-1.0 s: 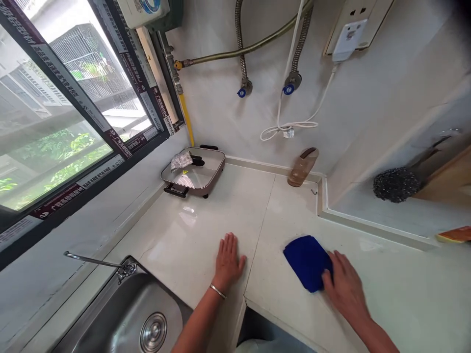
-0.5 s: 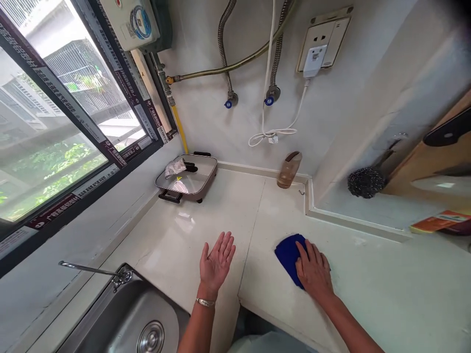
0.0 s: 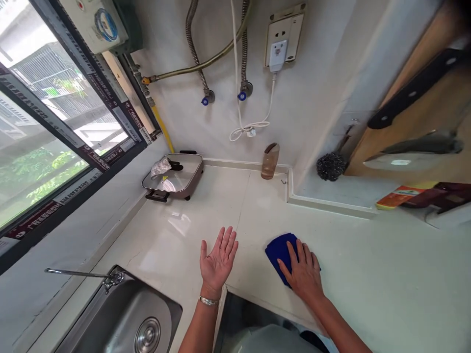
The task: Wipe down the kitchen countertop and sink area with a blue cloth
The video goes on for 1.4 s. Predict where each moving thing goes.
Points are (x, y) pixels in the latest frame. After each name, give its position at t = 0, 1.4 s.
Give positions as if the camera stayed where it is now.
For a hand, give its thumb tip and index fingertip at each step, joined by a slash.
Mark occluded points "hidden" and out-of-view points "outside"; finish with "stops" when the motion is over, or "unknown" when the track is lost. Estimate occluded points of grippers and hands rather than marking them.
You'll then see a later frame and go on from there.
blue cloth: (288, 258) (326, 284)
left hand: (206, 244)/(224, 227) (334, 293)/(325, 267)
right hand: (281, 261)/(289, 243) (322, 291)/(326, 262)

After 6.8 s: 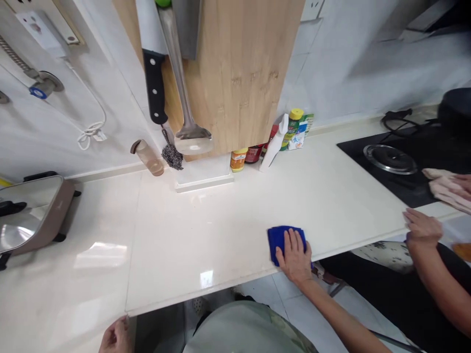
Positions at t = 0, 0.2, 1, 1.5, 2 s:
blue cloth: (286, 245) (261, 254) (139, 289) (147, 298) (122, 313)
left hand: (120, 319)/(123, 320) (122, 320)/(126, 320) (127, 327)/(137, 323) outside outside
right hand: (280, 248)/(287, 232) (253, 257)/(258, 238) (132, 305)/(129, 278) (151, 307)/(134, 294) (126, 322)/(101, 317)

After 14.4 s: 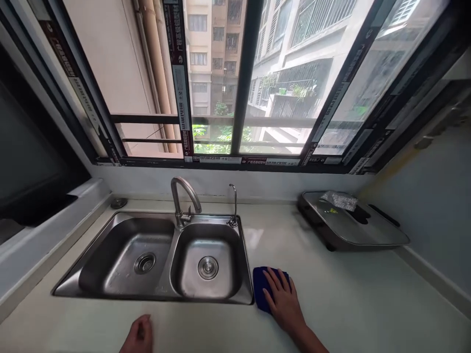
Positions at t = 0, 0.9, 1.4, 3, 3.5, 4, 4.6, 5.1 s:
blue cloth: (271, 288) (239, 321) (271, 328) (249, 227) (246, 225) (251, 267) (279, 343) (256, 291)
right hand: (265, 292)/(264, 273) (231, 326)/(229, 300) (270, 337)/(262, 308) (242, 228)/(243, 218) (239, 228)/(239, 222) (246, 270)/(243, 263) (276, 351)/(270, 328) (252, 293)/(247, 283)

